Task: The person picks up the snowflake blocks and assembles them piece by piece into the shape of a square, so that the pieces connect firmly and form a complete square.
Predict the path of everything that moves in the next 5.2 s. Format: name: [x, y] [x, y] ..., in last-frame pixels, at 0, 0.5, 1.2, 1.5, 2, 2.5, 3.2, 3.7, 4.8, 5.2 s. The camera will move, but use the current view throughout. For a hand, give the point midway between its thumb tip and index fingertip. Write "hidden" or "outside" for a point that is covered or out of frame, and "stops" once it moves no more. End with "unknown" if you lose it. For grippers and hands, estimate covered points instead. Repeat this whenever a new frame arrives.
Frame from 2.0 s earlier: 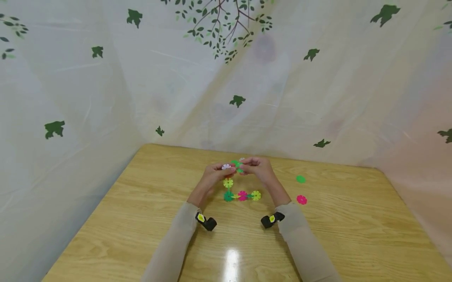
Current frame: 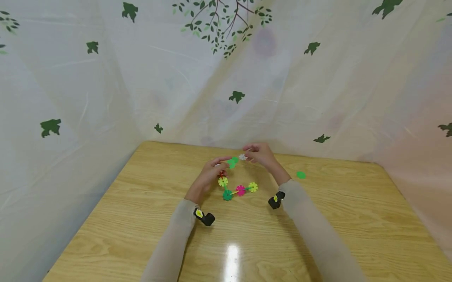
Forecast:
right hand: [245, 151] [245, 154] [242, 158] [243, 160] [244, 160] [246, 161] [247, 164] [245, 160] [239, 166] [239, 167]

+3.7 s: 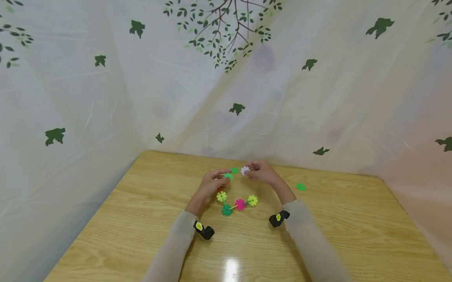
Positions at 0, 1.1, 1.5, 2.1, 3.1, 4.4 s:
right hand: [245, 171] [238, 177] stops

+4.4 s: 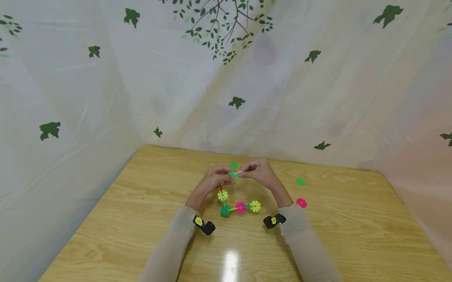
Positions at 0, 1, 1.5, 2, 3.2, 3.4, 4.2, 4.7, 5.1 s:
multicolored snowflake block assembly: [228, 204] [229, 201] [228, 201] [225, 199] [230, 194] [231, 195] stops
white snowflake block: [239, 172] [237, 170] [236, 170] [234, 170] [230, 167] [231, 167] [233, 168] stops
right hand: [239, 174] [237, 171] [237, 172] [237, 167] [235, 167] [240, 171] [240, 161] stops

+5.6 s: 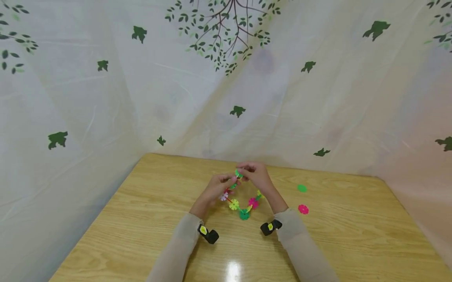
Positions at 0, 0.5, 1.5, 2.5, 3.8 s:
green snowflake block: [234, 186] [233, 186] [231, 186] [227, 186] [224, 188]
green snowflake block: [238, 174] [237, 174] [238, 173] [230, 173] [227, 173]
pink snowflake block: [304, 209] [304, 209] [304, 209] [304, 209] [283, 189]
left hand: [238, 179] [238, 178] [238, 175] [231, 173] [228, 173]
right hand: [238, 169] [238, 169] [239, 168] [284, 185] [283, 191]

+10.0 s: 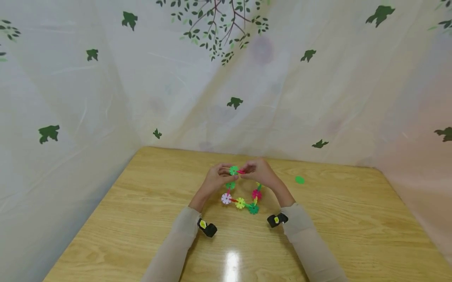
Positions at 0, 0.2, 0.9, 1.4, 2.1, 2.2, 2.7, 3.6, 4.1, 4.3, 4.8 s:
green snowflake block: [292, 207] [292, 207] [292, 207] [290, 209] [287, 206] [282, 199] [254, 172] [242, 170] stops
right hand: [241, 174] [243, 172] [278, 192] [293, 209] [288, 205] [283, 199] [253, 172] [242, 167] stops

